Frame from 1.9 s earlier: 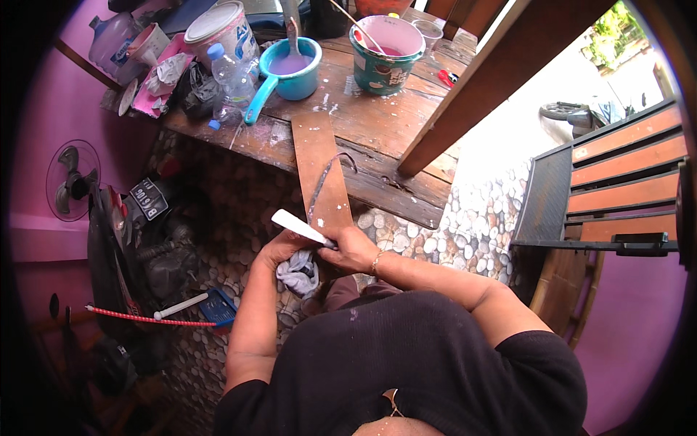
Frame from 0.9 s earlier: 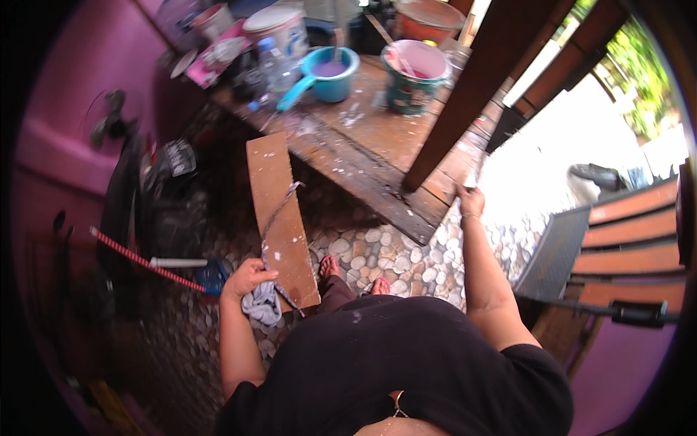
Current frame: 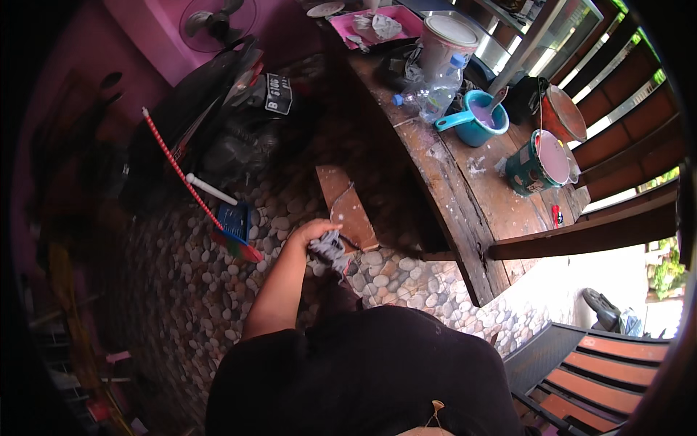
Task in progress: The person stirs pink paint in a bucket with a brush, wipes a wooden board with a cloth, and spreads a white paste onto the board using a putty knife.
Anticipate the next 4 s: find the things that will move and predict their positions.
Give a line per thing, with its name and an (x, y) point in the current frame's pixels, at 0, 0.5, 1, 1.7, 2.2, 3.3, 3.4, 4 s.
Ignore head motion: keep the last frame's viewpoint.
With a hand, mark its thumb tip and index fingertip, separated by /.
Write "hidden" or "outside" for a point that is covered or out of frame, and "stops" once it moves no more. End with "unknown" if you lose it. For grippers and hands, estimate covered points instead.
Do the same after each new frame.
putty knife with dark handle: (477, 309) (449, 329) (436, 331) (457, 367) (460, 360) (427, 356) (424, 353) (443, 191)
grey cloth rag: (329, 250) (333, 201) (397, 163) (482, 279) (481, 239) (433, 183) (430, 192) (327, 166)
left hand: (340, 222)/(337, 232) (339, 168)/(343, 184) (392, 152)/(383, 151) (488, 292)/(493, 288) (472, 254)/(484, 239) (440, 194)/(450, 185) (435, 202)/(446, 195) (334, 163)/(335, 159)
right hand: (473, 350)/(477, 356) (441, 345)/(443, 352) (426, 342)/(430, 351) (450, 373)/(450, 380) (453, 374)/(455, 380) (421, 364)/(423, 370) (420, 362)/(422, 368) (445, 207)/(447, 201)

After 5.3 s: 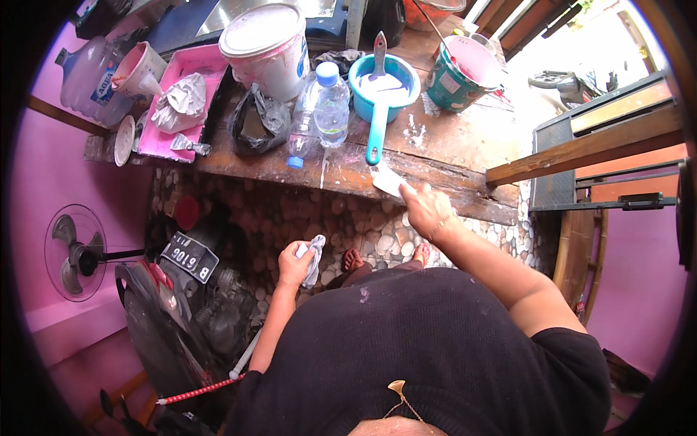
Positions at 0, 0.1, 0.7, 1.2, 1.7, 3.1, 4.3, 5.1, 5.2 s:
putty knife with dark handle: (393, 184) (402, 190) (426, 158) (426, 130) (424, 102) (467, 126) (430, 129) (480, 110) (483, 108)
grey cloth rag: (313, 259) (311, 263) (311, 259) (308, 263) (315, 254) (295, 250) (317, 252) (285, 260) (281, 260)
green bucket of pink paint with brush: (463, 73) (463, 73) (463, 73) (463, 73) (463, 73) (460, 74) (397, 34) stops
left hand: (312, 251)/(310, 247) (310, 255)/(307, 251) (312, 251)/(308, 248) (308, 257)/(305, 254) (314, 249)/(312, 245) (298, 244)/(294, 242) (318, 248)/(314, 247) (286, 256)/(283, 254) (282, 256)/(280, 255)
right hand: (412, 200)/(405, 186) (429, 203)/(421, 192) (434, 167)/(435, 167) (431, 146)/(431, 150) (430, 122)/(430, 127) (479, 98)/(466, 99) (444, 146)/(441, 130) (481, 118)/(484, 123) (481, 114)/(484, 119)

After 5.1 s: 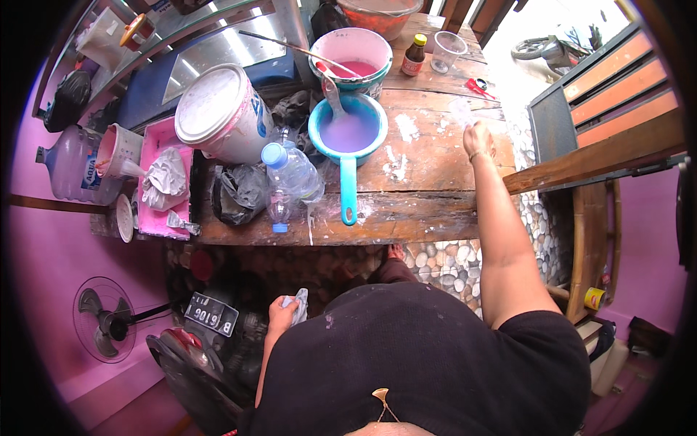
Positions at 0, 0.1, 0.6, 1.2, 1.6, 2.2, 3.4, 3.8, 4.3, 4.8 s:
putty knife with dark handle: (464, 116) (468, 112) (448, 123) (422, 133) (403, 123) (424, 139) (434, 147) (413, 132) (411, 168) (398, 149)
grey cloth rag: (297, 305) (294, 305) (293, 306) (307, 303) (312, 300) (307, 306) (308, 305) (309, 304) (303, 305) (290, 302)
left hand: (298, 302)/(295, 300) (294, 302)/(292, 300) (293, 302)/(291, 300) (306, 300)/(304, 298) (312, 297)/(309, 295) (305, 301)/(303, 300) (307, 298)/(305, 297) (308, 298)/(306, 296) (302, 299)/(300, 296) (289, 299)/(288, 297)
right hand: (466, 125)/(471, 129) (465, 120)/(471, 124) (439, 135)/(450, 136) (430, 142)/(441, 140) (406, 135)/(416, 137) (438, 140)/(444, 137) (410, 131)/(413, 130) (428, 147)/(419, 127) (414, 178)/(414, 161) (404, 167)/(405, 151)

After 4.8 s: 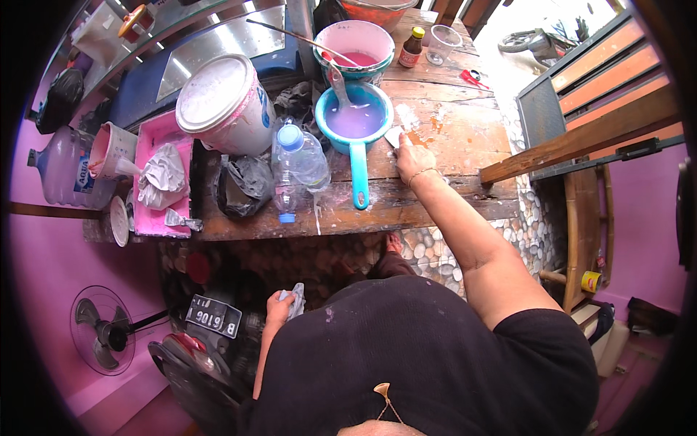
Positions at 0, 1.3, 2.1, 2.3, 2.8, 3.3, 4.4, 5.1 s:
putty knife with dark handle: (396, 138) (410, 112) (407, 116) (413, 137) (414, 147) (446, 116) (419, 94) (432, 98)
grey cloth rag: (295, 300) (296, 299) (311, 292) (311, 289) (318, 295) (319, 300) (318, 309) (315, 309)
left hand: (294, 296)/(292, 294) (293, 296)/(292, 295) (308, 291)/(306, 291) (309, 288)/(307, 287) (314, 293)/(313, 292) (315, 299)/(315, 299) (313, 308)/(312, 307) (312, 307)/(311, 307)
right hand: (403, 155)/(403, 140) (413, 121)/(419, 122) (417, 131)/(417, 119) (421, 145)/(420, 132) (421, 153)/(418, 140) (440, 116)/(448, 114) (407, 100)/(415, 85) (417, 105)/(428, 91)

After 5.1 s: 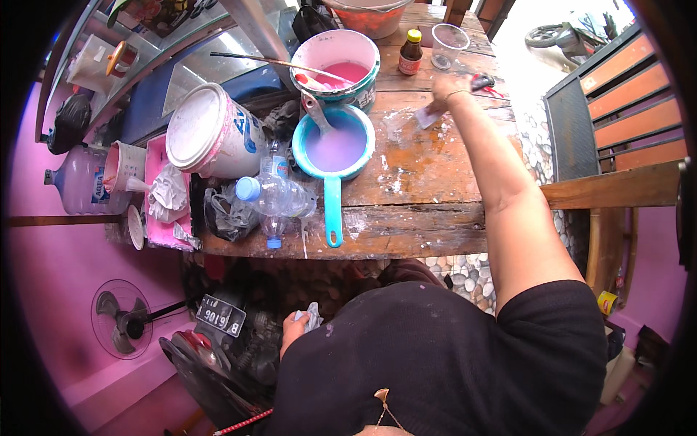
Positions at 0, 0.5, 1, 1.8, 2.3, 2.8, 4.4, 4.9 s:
putty knife with dark handle: (439, 108) (420, 123) (436, 119) (418, 166) (443, 161) (429, 185) (395, 222) (387, 233)
grey cloth rag: (311, 317) (313, 319) (316, 320) (334, 326) (325, 334) (321, 351) (325, 361) (324, 365)
left hand: (308, 315)/(308, 314) (309, 320)/(309, 320) (313, 318)/(313, 317) (330, 324)/(329, 322) (322, 333)/(321, 331) (319, 350)/(318, 349) (321, 358)/(319, 356) (321, 361)/(319, 359)
right hand: (422, 117)/(436, 100) (412, 123)/(426, 106) (416, 123)/(433, 108) (408, 169)/(423, 155) (421, 165)/(441, 156) (409, 179)/(430, 176) (385, 237)/(397, 221) (365, 234)/(389, 226)

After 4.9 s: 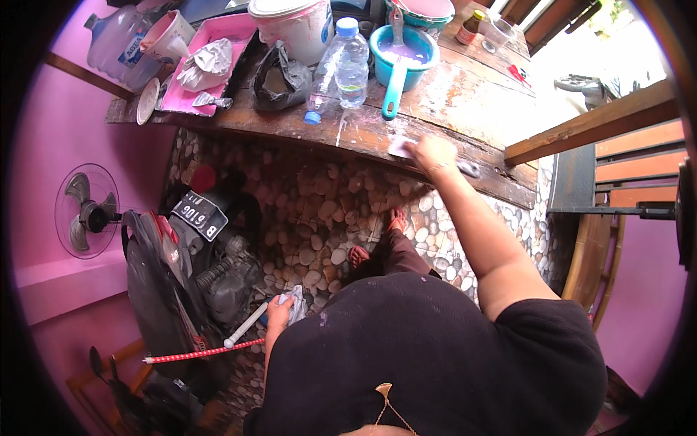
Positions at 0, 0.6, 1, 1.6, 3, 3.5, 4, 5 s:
putty knife with dark handle: (418, 154) (457, 167) (424, 160) (462, 173) (506, 194) (504, 196) (547, 214) (542, 213)
grey cloth rag: (294, 303) (296, 304) (302, 284) (315, 288) (418, 252) (425, 238) (517, 146) (504, 130)
left hand: (292, 297)/(290, 296) (293, 299)/(291, 298) (301, 277)/(298, 275) (316, 280)/(313, 276) (408, 238)/(403, 237) (411, 223)/(409, 222) (481, 106)/(470, 110) (516, 203)/(506, 195)
right hand: (399, 146)/(420, 151) (447, 160)/(464, 168) (413, 153)/(430, 161) (450, 168)/(465, 174) (501, 192)/(507, 192) (501, 193)/(507, 196) (544, 216)/(547, 228) (547, 220)/(542, 222)

